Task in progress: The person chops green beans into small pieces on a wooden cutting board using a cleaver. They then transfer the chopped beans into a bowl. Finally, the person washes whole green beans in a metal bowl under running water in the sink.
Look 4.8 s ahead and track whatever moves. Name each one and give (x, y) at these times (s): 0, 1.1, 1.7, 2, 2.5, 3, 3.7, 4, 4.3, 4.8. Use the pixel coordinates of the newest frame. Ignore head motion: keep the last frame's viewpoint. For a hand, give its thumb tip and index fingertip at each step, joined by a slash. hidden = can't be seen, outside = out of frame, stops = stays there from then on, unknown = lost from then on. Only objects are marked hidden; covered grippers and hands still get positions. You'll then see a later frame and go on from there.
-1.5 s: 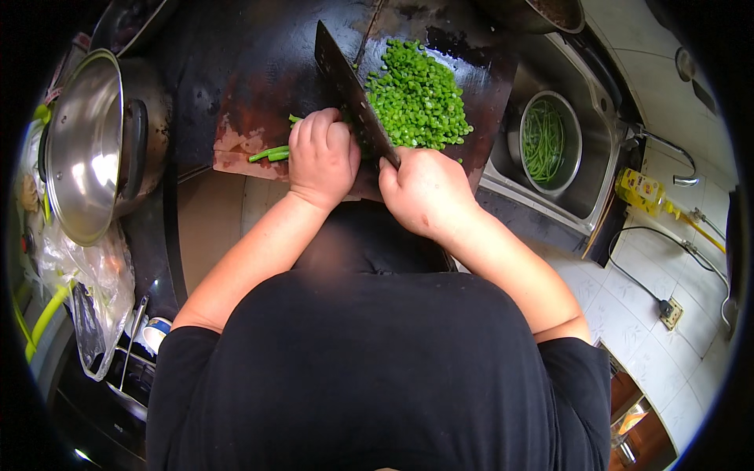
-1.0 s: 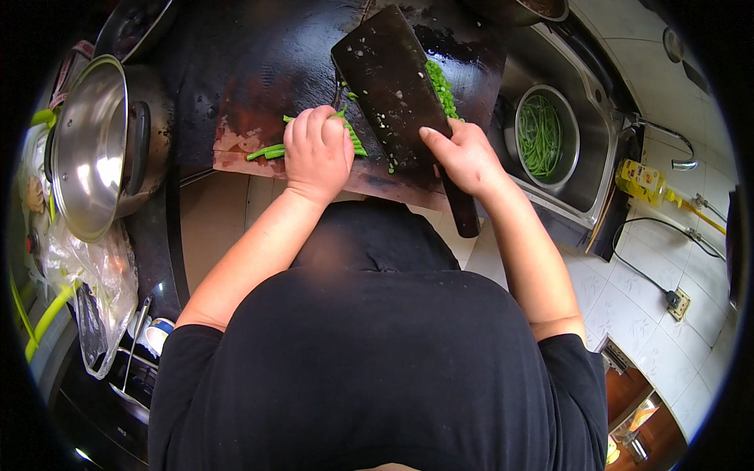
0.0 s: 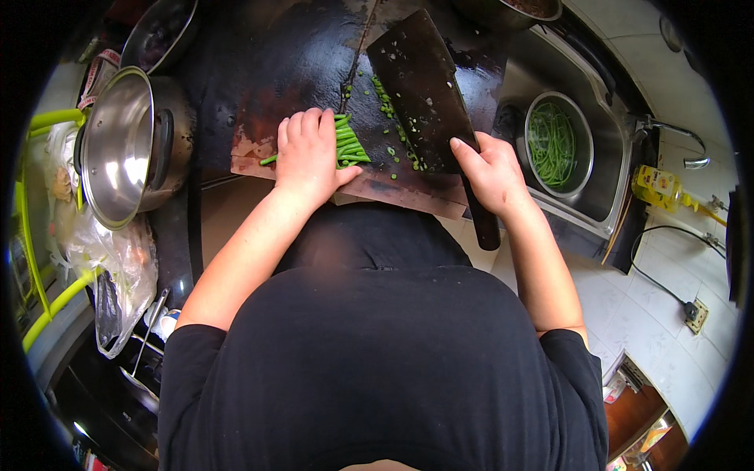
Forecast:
dark metal cleaver: (424, 100) (425, 113) (401, 121) (399, 110) (392, 112) (401, 107) (392, 104) (393, 124) (383, 113) (392, 119)
bunch of long green beans: (337, 144) (367, 136) stops
left hand: (351, 163)/(330, 111) (377, 145)/(358, 106) (369, 139)/(365, 120) (373, 141)/(368, 123) (373, 144)/(369, 123) (372, 142)/(367, 123) stops
right hand: (454, 141)/(460, 152) (458, 177)/(463, 177) (446, 188)/(445, 170) (446, 179)/(446, 161) (440, 178)/(445, 169) (446, 183)/(444, 170) (426, 165)/(429, 163) (438, 197)/(439, 184) (425, 175)/(432, 176) (437, 198)/(438, 179)

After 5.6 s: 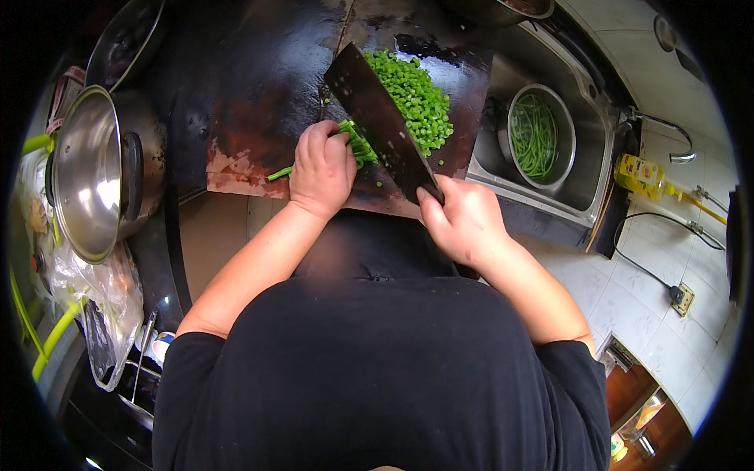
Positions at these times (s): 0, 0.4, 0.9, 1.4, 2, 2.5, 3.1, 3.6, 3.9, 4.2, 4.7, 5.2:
dark metal cleaver: (379, 121) (370, 126) (380, 116) (355, 128) (368, 111) (370, 110) (354, 133) (371, 126) (364, 140) (353, 119) (364, 137) (374, 117)
bunch of long green beans: (353, 144) (353, 147) (351, 146) (284, 173) (345, 150) stops
left hand: (346, 147)/(344, 132) (350, 150)/(347, 137) (347, 148)/(345, 136) (349, 152)/(344, 139) (344, 149)/(337, 125) (343, 160)/(336, 136) (347, 165)/(341, 148) stops
right hand: (423, 196)/(427, 188) (415, 190)/(425, 194) (421, 192)/(427, 188) (400, 194)/(409, 193) (400, 176)/(411, 171) (418, 189)/(418, 173) (406, 200)/(407, 189) (418, 206)/(417, 188) (412, 212)/(412, 196) (397, 181)/(399, 177) (413, 209)/(412, 197) (414, 193)/(416, 182)

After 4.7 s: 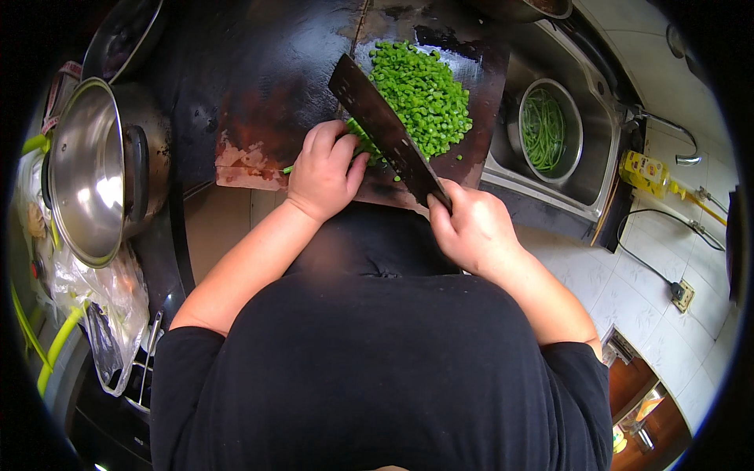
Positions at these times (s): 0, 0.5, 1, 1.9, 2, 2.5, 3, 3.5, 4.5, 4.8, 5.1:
dark metal cleaver: (384, 130) (394, 109) (357, 106) (395, 97) (406, 89) (405, 91) (403, 91) stops
bunch of long green beans: (358, 141) (358, 141) (358, 142) (357, 145) (359, 143) (359, 145) (358, 143) (357, 140) (361, 131) (359, 129) (372, 129)
right hand: (435, 205)/(433, 191) (435, 188)/(436, 176) (407, 168)/(414, 170) (433, 151)/(438, 149) (442, 146)/(447, 147) stops

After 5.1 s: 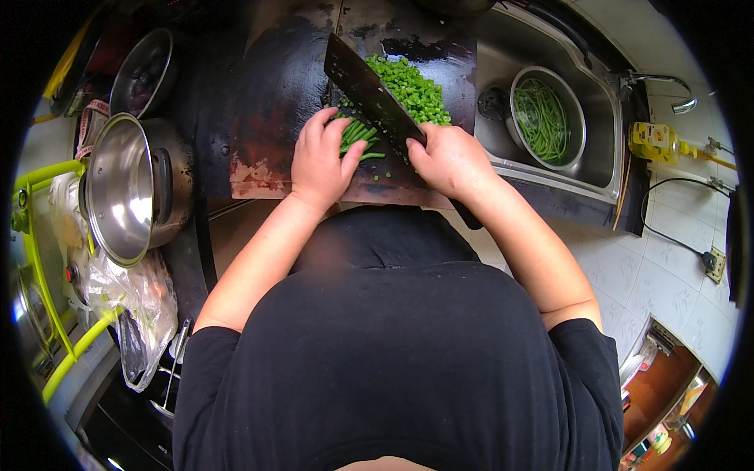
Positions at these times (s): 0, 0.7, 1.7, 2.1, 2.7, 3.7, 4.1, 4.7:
dark metal cleaver: (372, 99) (378, 106) (383, 110) (368, 118) (376, 124) (359, 116) (381, 113) (373, 116)
left hand: (358, 141)/(346, 122) (358, 144)/(350, 128) (362, 145)/(358, 133) (360, 145)/(356, 133) (356, 146)/(355, 134) (357, 147)/(354, 136) stops
right hand: (412, 142)/(423, 144) (429, 167)/(430, 159) (425, 168)/(428, 167) (409, 172)/(422, 175) (418, 178)/(426, 178) (400, 168)/(413, 173) (417, 174)/(424, 172) (409, 171)/(417, 175)

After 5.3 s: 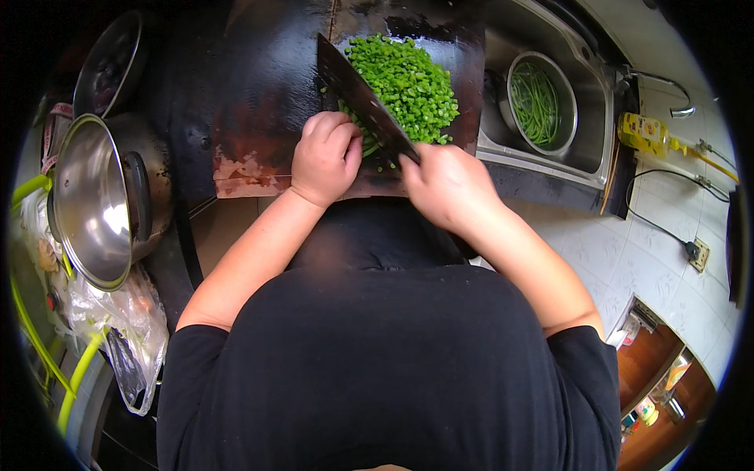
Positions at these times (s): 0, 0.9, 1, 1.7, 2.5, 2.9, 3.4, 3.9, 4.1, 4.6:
dark metal cleaver: (364, 100) (355, 100) (382, 94) (350, 100) (368, 128) (367, 99) (351, 116) (346, 101) (379, 92) (383, 111)
left hand: (355, 138)/(356, 131) (355, 140)/(355, 133) (355, 140)/(356, 133) (354, 143)/(355, 137) (351, 148)/(354, 137) (352, 146)/(353, 138) (352, 148)/(354, 138) (357, 158)/(354, 139) (362, 149)/(358, 135) (364, 147)/(360, 136)
right hand: (411, 165)/(420, 170) (401, 158)/(409, 162) (419, 155)/(424, 158) (400, 162)/(411, 167) (419, 191)/(426, 186) (410, 163)/(413, 161) (400, 177)/(411, 178) (396, 156)/(407, 161) (420, 139)/(428, 144) (437, 179)/(438, 170)

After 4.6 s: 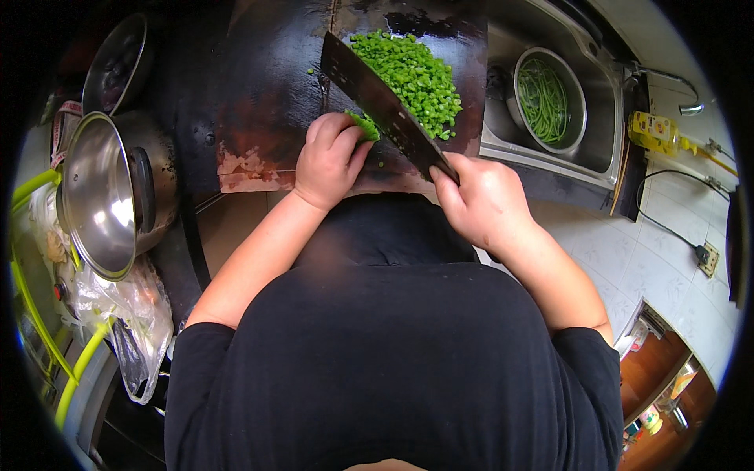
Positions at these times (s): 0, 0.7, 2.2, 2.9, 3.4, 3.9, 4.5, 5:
dark metal cleaver: (383, 106) (378, 99) (363, 93) (348, 106) (366, 95) (355, 126) (362, 118) (362, 94)
bunch of long green beans: (363, 127) (365, 128) (365, 137) (361, 136) (358, 136) (360, 145) (356, 136) (356, 139)
left hand: (366, 143)/(362, 132) (363, 144)/(363, 135) (358, 145)/(362, 136) (357, 148)/(358, 140) (349, 146)/(352, 136) stops
right hand: (437, 175)/(438, 166) (422, 161)/(426, 158) (405, 150)/(413, 155) (399, 165)/(411, 167) (411, 155)/(417, 156) (410, 187)/(418, 184) (411, 183)/(416, 178) (401, 153)/(410, 159)

